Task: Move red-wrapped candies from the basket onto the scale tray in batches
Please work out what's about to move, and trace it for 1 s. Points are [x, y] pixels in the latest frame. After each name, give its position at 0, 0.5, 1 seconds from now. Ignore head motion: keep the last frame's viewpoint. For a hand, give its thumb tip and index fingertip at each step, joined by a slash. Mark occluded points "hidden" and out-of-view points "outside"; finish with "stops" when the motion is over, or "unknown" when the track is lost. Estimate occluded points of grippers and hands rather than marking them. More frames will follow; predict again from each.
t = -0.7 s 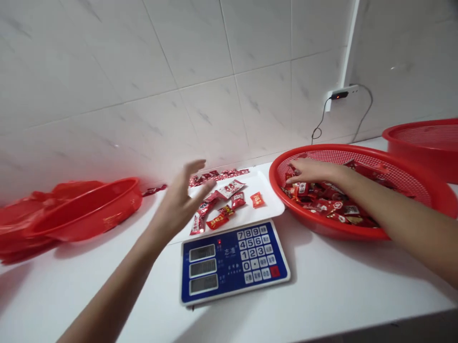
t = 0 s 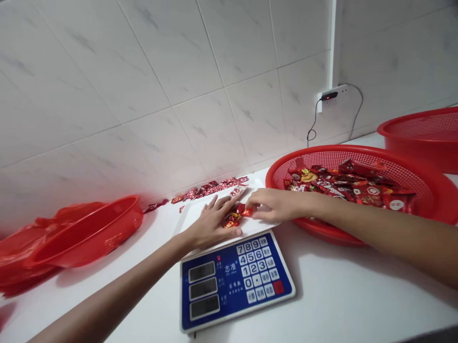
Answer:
bunch of small red-wrapped candies: [233, 215] [236, 207] [214, 190]
small orange-red candy packet: [247, 212] [248, 208] [229, 232]
left hand: [245, 232]/[239, 196] [244, 211]/[244, 205] [221, 191]/[222, 191]
right hand: [253, 217]/[249, 215] [256, 192]/[250, 191] [285, 188]/[281, 190]

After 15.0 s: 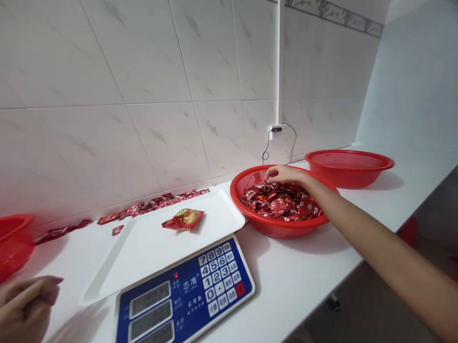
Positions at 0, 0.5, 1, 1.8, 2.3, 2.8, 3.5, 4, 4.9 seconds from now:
handful of red-wrapped candies: hidden hidden [253, 199] [253, 174] [255, 171] [260, 163] [194, 232] stops
right hand: [270, 183]/[266, 182] [273, 220]/[246, 209] [261, 206]/[252, 200] [252, 184]/[251, 171] [253, 180]/[255, 170] [257, 169]/[258, 162] [207, 199]/[201, 197] [213, 187]/[207, 185] [196, 217]/[196, 206]

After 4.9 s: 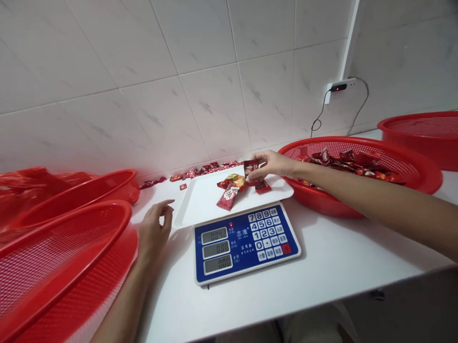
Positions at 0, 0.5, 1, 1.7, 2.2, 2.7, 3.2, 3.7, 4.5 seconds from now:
dark red candy packet: hidden hidden hidden [282, 140] [268, 138] [267, 142] [257, 157] [212, 201] [212, 201]
left hand: [171, 211]/[173, 203] [170, 211]/[172, 202] [173, 213]/[175, 206] [175, 215]/[180, 211] [176, 216]/[180, 211] [175, 214]/[179, 210] [242, 165]/[234, 156] [204, 171]/[205, 171] [165, 178]/[178, 177]
right hand: [247, 178]/[245, 169] [255, 164]/[256, 147] unknown

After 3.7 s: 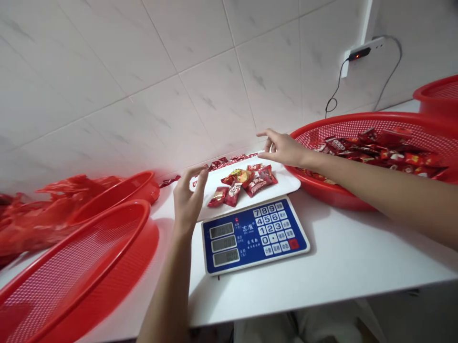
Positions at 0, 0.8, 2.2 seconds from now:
gold and red wrapped candy: [239, 175] [239, 175] [252, 170]
handful of red-wrapped candies: [250, 185] [250, 185] [259, 171]
left hand: [203, 170]/[205, 170] [164, 180]/[178, 178] [263, 181]/[263, 163]
right hand: [256, 158]/[254, 138] [257, 161]/[255, 151] [264, 184]/[251, 177]

